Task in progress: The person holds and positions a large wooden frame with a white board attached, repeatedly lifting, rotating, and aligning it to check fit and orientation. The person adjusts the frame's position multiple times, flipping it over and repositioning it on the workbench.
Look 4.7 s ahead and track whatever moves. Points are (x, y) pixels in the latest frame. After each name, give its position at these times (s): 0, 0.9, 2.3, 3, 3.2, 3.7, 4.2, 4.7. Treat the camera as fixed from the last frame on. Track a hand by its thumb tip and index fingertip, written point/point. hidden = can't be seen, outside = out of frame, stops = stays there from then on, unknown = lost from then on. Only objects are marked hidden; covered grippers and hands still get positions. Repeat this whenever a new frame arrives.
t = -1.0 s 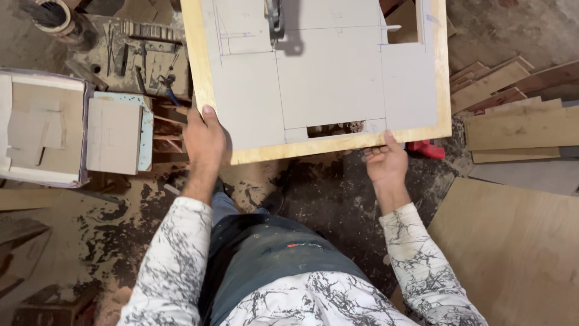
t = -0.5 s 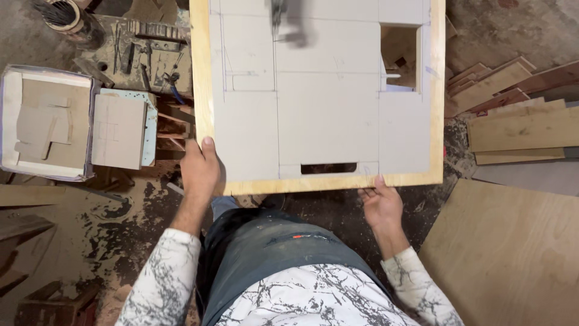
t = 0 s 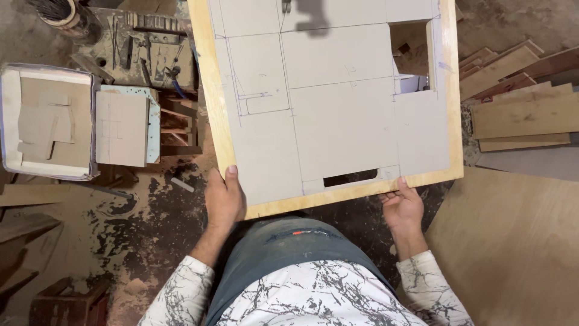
wooden frame with white board: (337, 68) (349, 83) (356, 85) stops
right hand: (402, 178)/(399, 172) (405, 199)/(392, 208) (323, 72)/(326, 45) stops

